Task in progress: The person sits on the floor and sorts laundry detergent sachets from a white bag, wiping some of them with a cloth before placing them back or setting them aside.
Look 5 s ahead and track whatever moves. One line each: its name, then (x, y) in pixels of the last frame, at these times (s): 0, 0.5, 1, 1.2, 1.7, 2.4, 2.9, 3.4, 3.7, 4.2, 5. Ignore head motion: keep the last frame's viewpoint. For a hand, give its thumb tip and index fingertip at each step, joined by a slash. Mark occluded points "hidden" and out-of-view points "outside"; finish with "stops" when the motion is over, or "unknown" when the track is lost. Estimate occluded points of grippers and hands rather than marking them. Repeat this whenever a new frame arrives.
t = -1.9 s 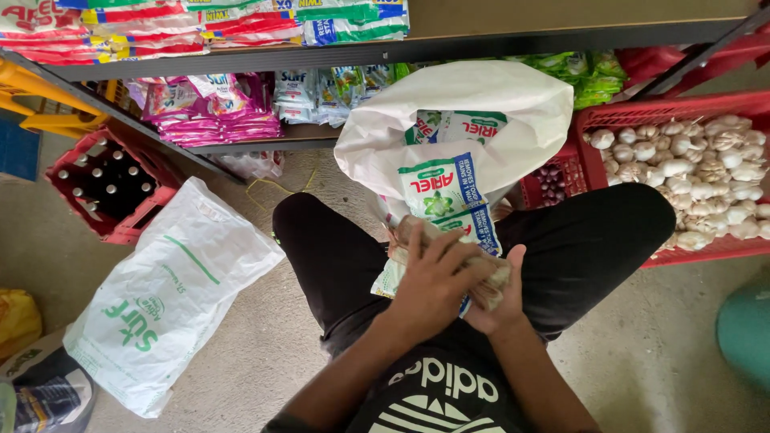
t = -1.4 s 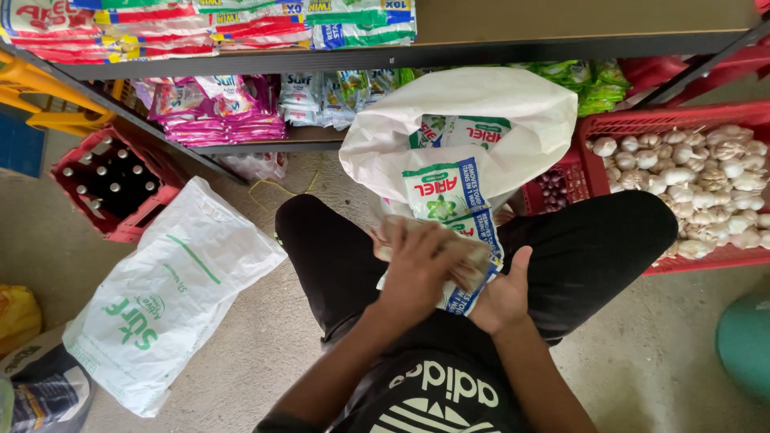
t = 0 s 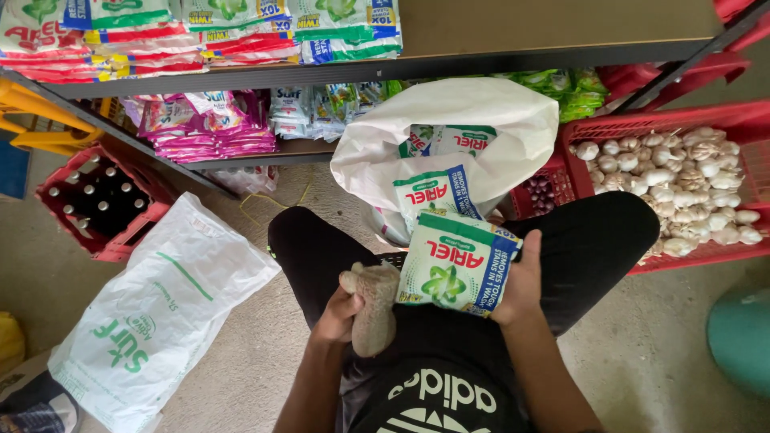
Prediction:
brown wiping cloth: (373, 306) (364, 297) (397, 314) (390, 307) (372, 304) (374, 271) (409, 246) (430, 250) (415, 255) (408, 274) (417, 261)
strip of Ariel detergent sachets: (452, 245) (435, 212) (449, 236) (445, 231) (433, 239) (452, 232) (438, 238) (430, 234) (437, 235) (437, 236) (429, 229)
left hand: (359, 294)/(381, 284) (347, 304)/(353, 286) (372, 299)/(396, 285) (358, 284)/(385, 260) (338, 281)/(367, 253) (381, 279)/(377, 244) (408, 250)/(421, 233) (446, 254)/(459, 244) (425, 259)/(441, 248) (417, 278)/(429, 273) (428, 263)/(442, 252)
right hand: (542, 232)/(473, 228) (527, 168)/(475, 158) (505, 215)/(492, 201) (494, 223)/(462, 214) (475, 256)/(422, 251) (517, 247)/(476, 238) (510, 257)/(450, 259) (490, 261)/(427, 266) (509, 255)/(439, 252) (508, 253)/(442, 252) (486, 241)/(433, 245)

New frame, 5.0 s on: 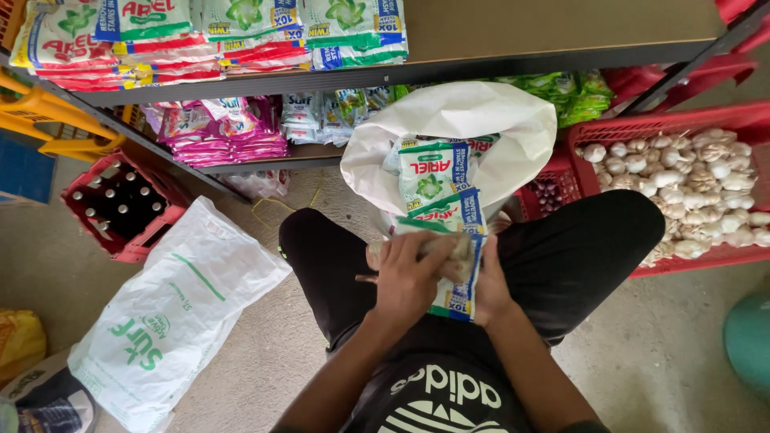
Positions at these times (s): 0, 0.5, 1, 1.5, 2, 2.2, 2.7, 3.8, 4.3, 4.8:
brown wiping cloth: (431, 255) (439, 292) (433, 274) (418, 320) (413, 287) (422, 284) (402, 251) (414, 247) (372, 280) (392, 300)
strip of Ariel detergent sachets: (442, 225) (444, 221) (446, 223) (455, 227) (455, 230) (454, 226) (449, 230) (445, 231) (449, 240) (446, 224)
left hand: (441, 256)/(455, 246) (455, 311)/(472, 293) (432, 288)/(446, 257) (409, 322)/(430, 303) (416, 281)/(425, 277) (424, 281)/(428, 275) (411, 259)/(425, 259) (411, 246)/(423, 242) (382, 290)/(378, 274) (402, 327)/(407, 296)
right hand: (499, 236)/(446, 241) (510, 221)/(452, 214) (517, 224)/(451, 220) (534, 212)/(472, 209) (540, 247)/(470, 253) (554, 261)/(474, 259) (538, 254)/(461, 252) (528, 246)/(453, 240) (559, 238)/(475, 236) (555, 173)/(481, 173)

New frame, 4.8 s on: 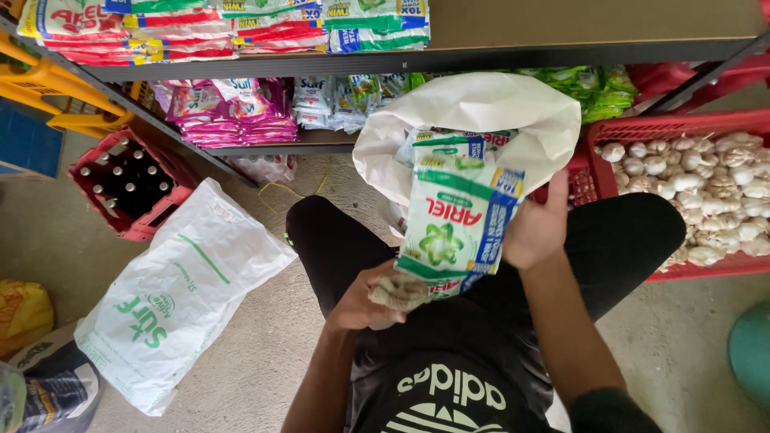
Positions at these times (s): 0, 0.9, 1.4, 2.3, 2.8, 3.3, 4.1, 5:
brown wiping cloth: (397, 293) (403, 276) (417, 286) (384, 241) (471, 259) (481, 256) (416, 282) (398, 234)
left hand: (406, 321)/(413, 291) (404, 256)/(406, 240) (407, 267)/(417, 252) (391, 225)/(389, 223) (483, 272)/(495, 245) (492, 260)/(503, 239) (409, 261)/(423, 261) (398, 246)/(398, 235)
right hand: (570, 171)/(493, 168) (525, 238)/(483, 237) (526, 237)/(490, 230) (519, 252)/(491, 227) (533, 246)/(479, 225) (528, 232)/(468, 222) (512, 211)/(462, 209) (512, 219)/(461, 215)

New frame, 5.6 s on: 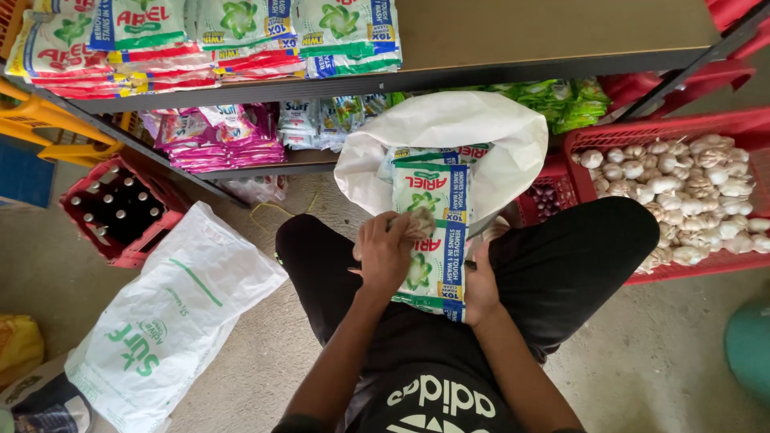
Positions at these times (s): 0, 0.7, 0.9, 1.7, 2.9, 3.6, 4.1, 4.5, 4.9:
brown wiping cloth: (407, 230) (431, 238) (429, 252) (384, 260) (388, 305) (396, 290) (433, 293) (397, 256) (414, 277)
strip of Ariel detergent sachets: (433, 235) (429, 231) (423, 230) (434, 231) (432, 235) (436, 261) (440, 241) (423, 261) (420, 244)
left hand: (413, 233)/(414, 221) (447, 239)/(451, 228) (448, 252)/(451, 239) (381, 261)/(385, 249) (387, 289)/(402, 278) (400, 274)/(411, 252) (443, 307)/(442, 271) (402, 263)/(393, 239) (410, 288)/(408, 260)
right hand: (489, 244)/(433, 245) (484, 240)/(434, 247) (479, 245)/(440, 246) (509, 236)/(474, 251) (483, 265)/(447, 266) (495, 276)/(449, 274) (503, 262)/(443, 250) (442, 283)/(402, 277) (442, 275)/(405, 271)

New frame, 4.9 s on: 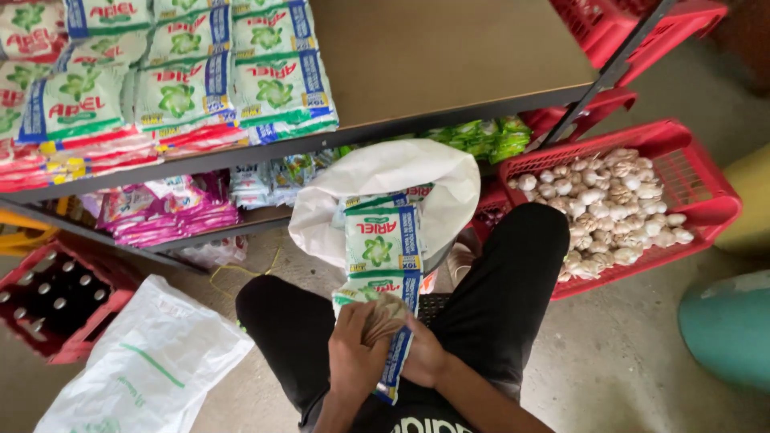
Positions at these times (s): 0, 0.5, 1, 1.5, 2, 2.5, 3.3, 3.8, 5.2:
brown wiping cloth: (380, 321) (408, 337) (414, 327) (370, 310) (371, 338) (365, 338) (365, 347) (351, 342) (411, 347)
strip of Ariel detergent sachets: (384, 289) (383, 287) (387, 284) (394, 292) (399, 299) (395, 299) (395, 301) (395, 301) (388, 291)
left hand: (378, 332)/(372, 305) (410, 349)/(400, 317) (417, 338)/(407, 310) (376, 313)/(366, 299) (375, 323)/(368, 314) (363, 323)/(358, 326) (383, 337)/(369, 317) (356, 323)/(346, 313) (413, 366)/(409, 336)
right hand: (408, 315)/(374, 317) (437, 298)/(401, 318) (448, 298)/(401, 311) (465, 283)/(408, 287) (460, 293)/(403, 298) (459, 302)/(404, 304) (452, 304)/(400, 308) (450, 306)/(401, 306) (438, 300)/(395, 298)

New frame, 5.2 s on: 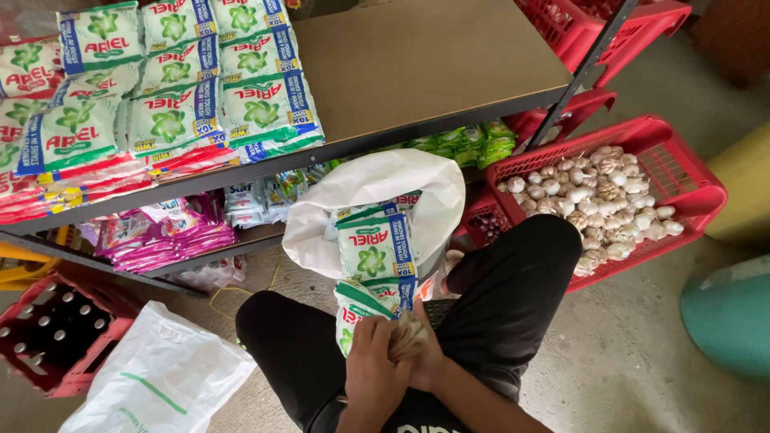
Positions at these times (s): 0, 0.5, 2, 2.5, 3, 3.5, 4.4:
brown wiping cloth: (402, 340) (361, 346) (364, 335) (370, 321) (393, 292) (407, 315) (397, 299)
strip of Ariel detergent sachets: (377, 287) (382, 292) (382, 264) (391, 273) (381, 274) (373, 270) (372, 274)
left hand: (404, 359)/(399, 330) (366, 328)/(354, 333) (349, 295)/(373, 296) (363, 294)/(368, 289) (402, 298)/(391, 282) (408, 323)/(403, 298) (397, 305)/(395, 286)
right hand: (426, 293)/(384, 294) (442, 280)/(384, 283) (437, 286)/(384, 283) (434, 272)/(394, 267) (434, 267)/(395, 278) (433, 273)/(404, 287) (426, 279)/(394, 286)

